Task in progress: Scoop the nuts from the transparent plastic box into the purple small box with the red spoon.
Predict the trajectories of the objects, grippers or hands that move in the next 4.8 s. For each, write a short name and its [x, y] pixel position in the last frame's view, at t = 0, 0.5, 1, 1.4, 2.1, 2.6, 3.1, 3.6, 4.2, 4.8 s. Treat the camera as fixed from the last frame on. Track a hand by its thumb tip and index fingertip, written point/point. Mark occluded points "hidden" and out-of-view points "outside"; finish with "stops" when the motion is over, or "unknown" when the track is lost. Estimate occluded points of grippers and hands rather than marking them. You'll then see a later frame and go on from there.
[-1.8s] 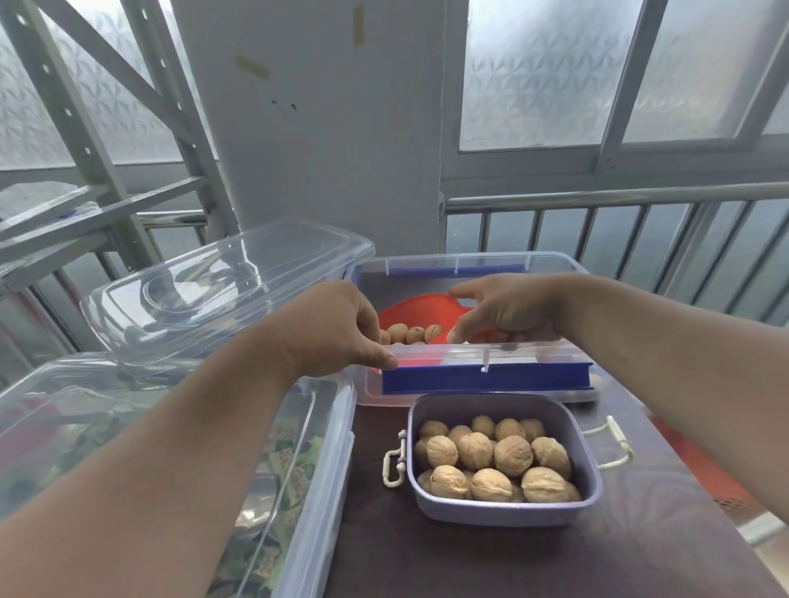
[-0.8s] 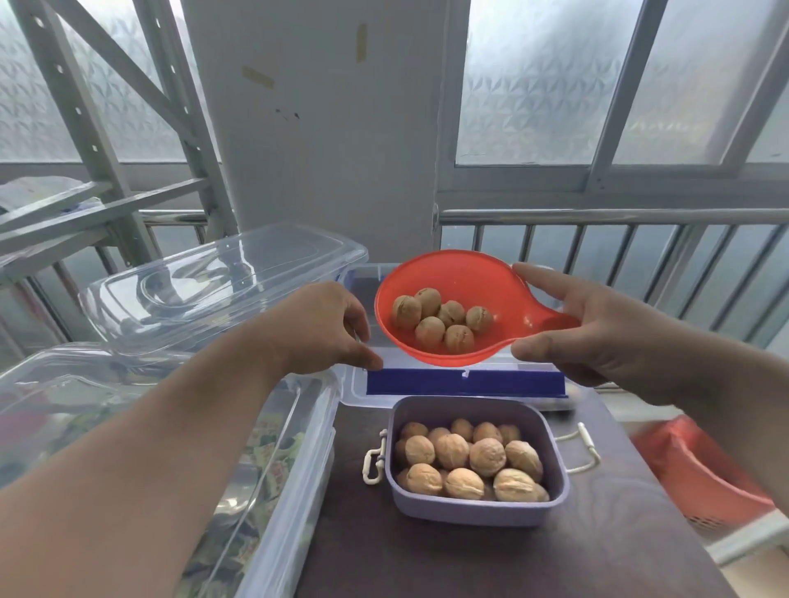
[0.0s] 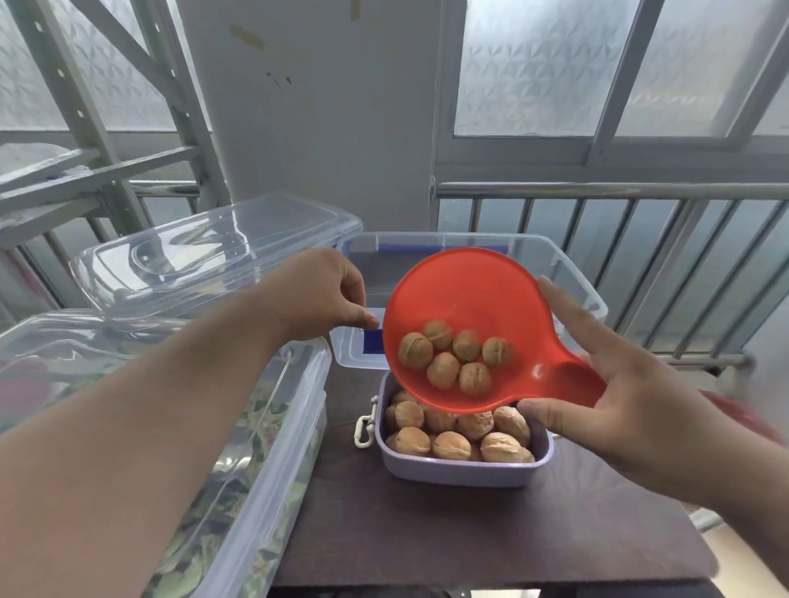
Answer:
red plastic scoop: [475, 329] [462, 313] [458, 319] [464, 333] [508, 333] [543, 337] [564, 312] [518, 326] [506, 311] [528, 244]
bunch of seven walnuts: [454, 358] [443, 343] [443, 353] [440, 369] [456, 379] [469, 388] [456, 391] stops
right hand: [520, 410]/[544, 267] [501, 392]/[523, 263] [502, 400]/[514, 277] [514, 417]/[515, 292] [571, 418]/[568, 299] [611, 424]/[607, 302] [629, 405]/[637, 288] [586, 412]/[579, 293] [560, 408]/[563, 277] [550, 318]/[597, 207]

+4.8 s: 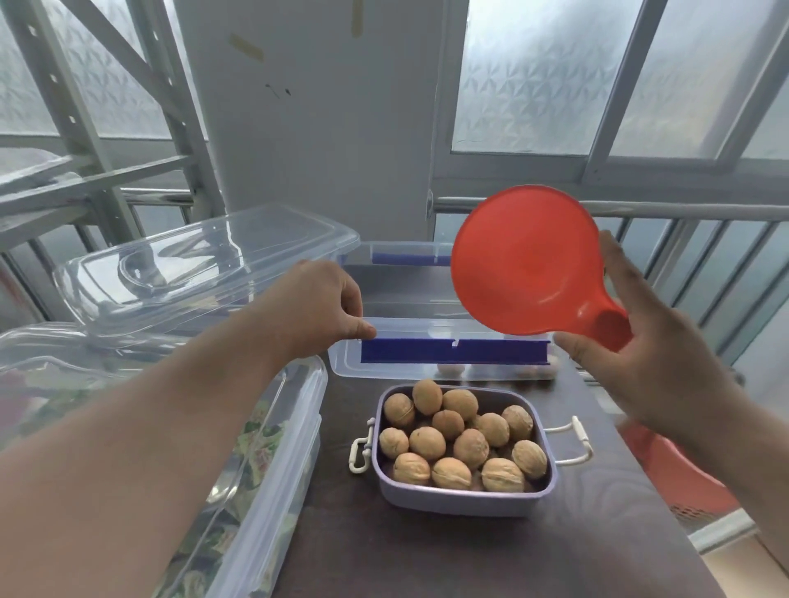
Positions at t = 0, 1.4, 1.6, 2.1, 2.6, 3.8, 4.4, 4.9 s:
red plastic scoop: [531, 263] hidden hidden [462, 295] [405, 302] [397, 316] [405, 292] [431, 269]
bunch of five walnuts: hidden hidden hidden hidden hidden hidden [389, 310] [409, 284]

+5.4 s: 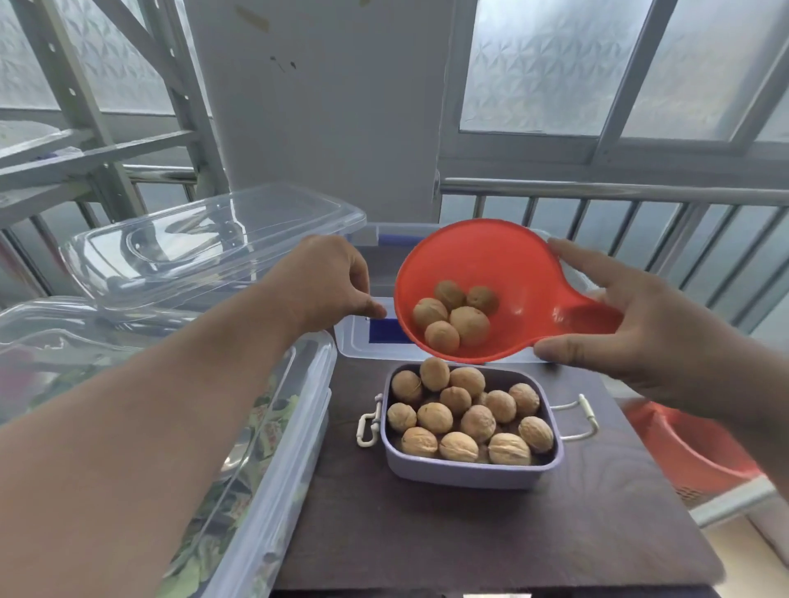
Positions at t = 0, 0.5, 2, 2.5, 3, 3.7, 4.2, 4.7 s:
red plastic scoop: [483, 291] [497, 331] [519, 333] [529, 330] [565, 333] [573, 327] [585, 282] [516, 258]
bunch of five walnuts: [454, 316] [464, 352] [488, 368] [467, 384] [468, 398] stops
right hand: [535, 354]/[534, 236] [538, 417]/[567, 275] [569, 451]/[570, 304] [576, 430]/[595, 288] [622, 433]/[640, 294] [632, 446]/[672, 296] [608, 389]/[679, 253] [555, 292]/[538, 201]

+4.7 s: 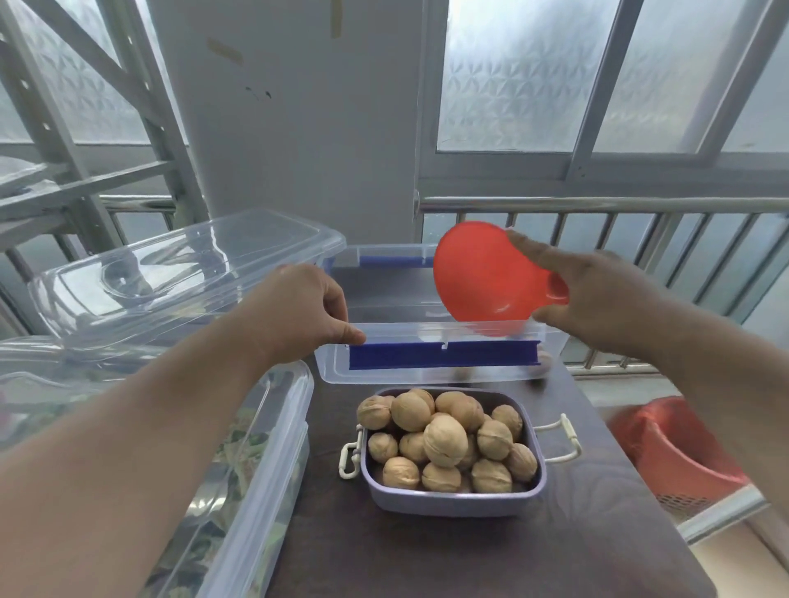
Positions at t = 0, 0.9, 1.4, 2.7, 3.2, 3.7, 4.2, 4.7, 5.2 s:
red plastic scoop: [491, 279] [375, 310] [365, 306] [381, 281] [437, 269] [491, 283] [534, 314] [515, 343] [519, 327]
single walnut: hidden hidden hidden hidden [431, 304] [470, 323] [500, 355] [495, 402] [484, 399]
right hand: [531, 311]/[509, 223] [404, 306]/[367, 262] [375, 314]/[352, 277] [429, 286]/[409, 270] [496, 305]/[481, 242] [542, 339]/[547, 244] [580, 389]/[615, 267] [577, 426]/[585, 333] [578, 423]/[596, 317]

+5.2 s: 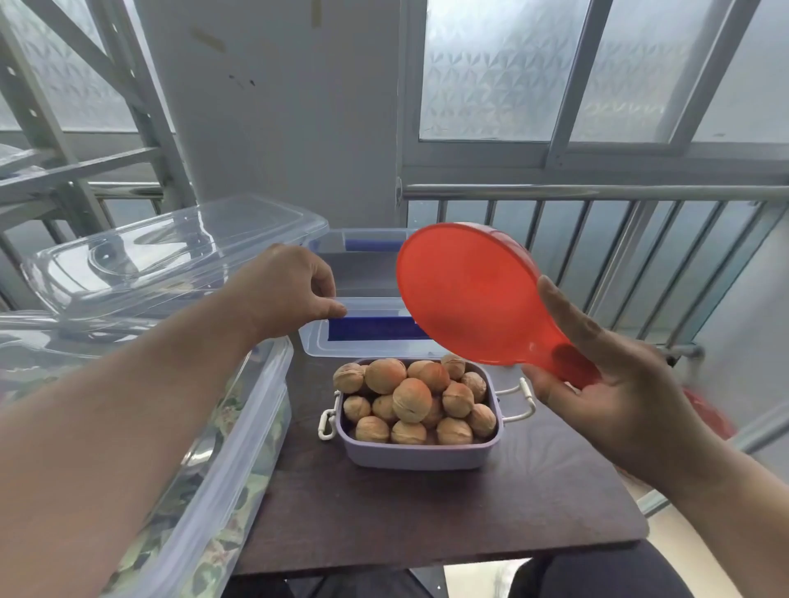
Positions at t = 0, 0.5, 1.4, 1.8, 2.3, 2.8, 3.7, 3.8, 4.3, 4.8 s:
red plastic scoop: [476, 295] [481, 238] [480, 275] [408, 291] [363, 286] [340, 287] [359, 303] [359, 298] [402, 256] [455, 270]
pair of walnuts: hidden hidden hidden hidden hidden hidden [366, 300] [365, 302] [393, 275] [441, 314]
left hand: [347, 310]/[331, 308] [346, 310]/[331, 309] [351, 311]/[331, 309] [350, 310]/[331, 308] [336, 308]/[322, 299] [332, 310]/[319, 299] [336, 315]/[316, 304] stops
right hand: [528, 380]/[539, 282] [519, 263]/[489, 194] [502, 271]/[456, 233] [455, 288]/[417, 241] [393, 286]/[373, 264] [353, 275]/[327, 242] [393, 290]/[383, 290] [393, 289]/[383, 283] [441, 271]/[445, 225] [505, 310]/[513, 224]

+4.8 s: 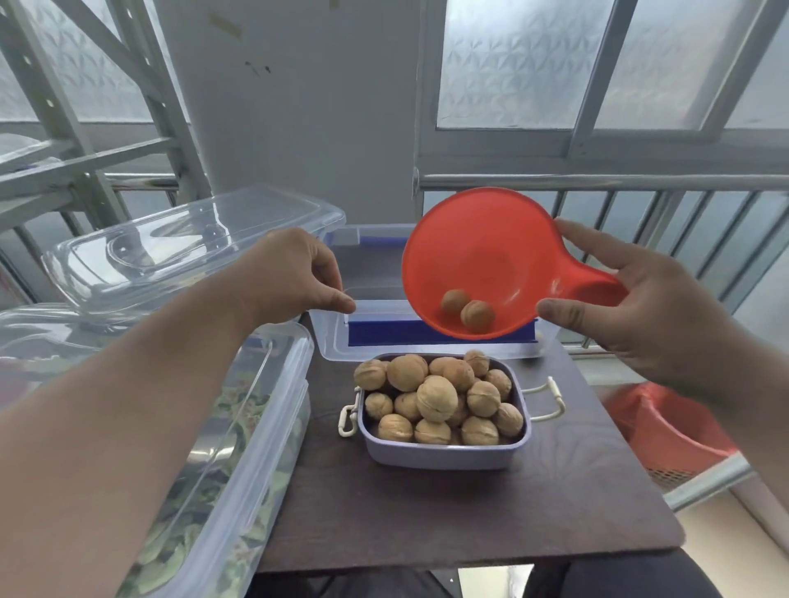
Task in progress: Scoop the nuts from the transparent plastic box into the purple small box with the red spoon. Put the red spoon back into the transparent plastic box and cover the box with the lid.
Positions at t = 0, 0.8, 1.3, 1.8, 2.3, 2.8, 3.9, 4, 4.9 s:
red plastic scoop: [486, 264] [465, 288] [461, 294] [474, 277] [482, 283] [493, 258] [404, 234] [397, 232] [403, 217]
pair of walnuts: [466, 309] [448, 329] [441, 348] stops
left hand: [359, 309]/[337, 301] [345, 316]/[351, 301] [340, 316]/[345, 307] [342, 317]/[344, 307] [342, 317]/[345, 307] [337, 321]/[338, 312] [381, 276]/[370, 226] [377, 272]/[369, 233] [368, 246]/[364, 267]
right hand: [540, 307]/[548, 215] [518, 364]/[540, 254] [523, 364]/[534, 271] [541, 346]/[560, 261] [550, 351]/[567, 266] [544, 336]/[582, 238] [447, 260]/[448, 206] [444, 264]/[441, 210] [452, 241]/[454, 202]

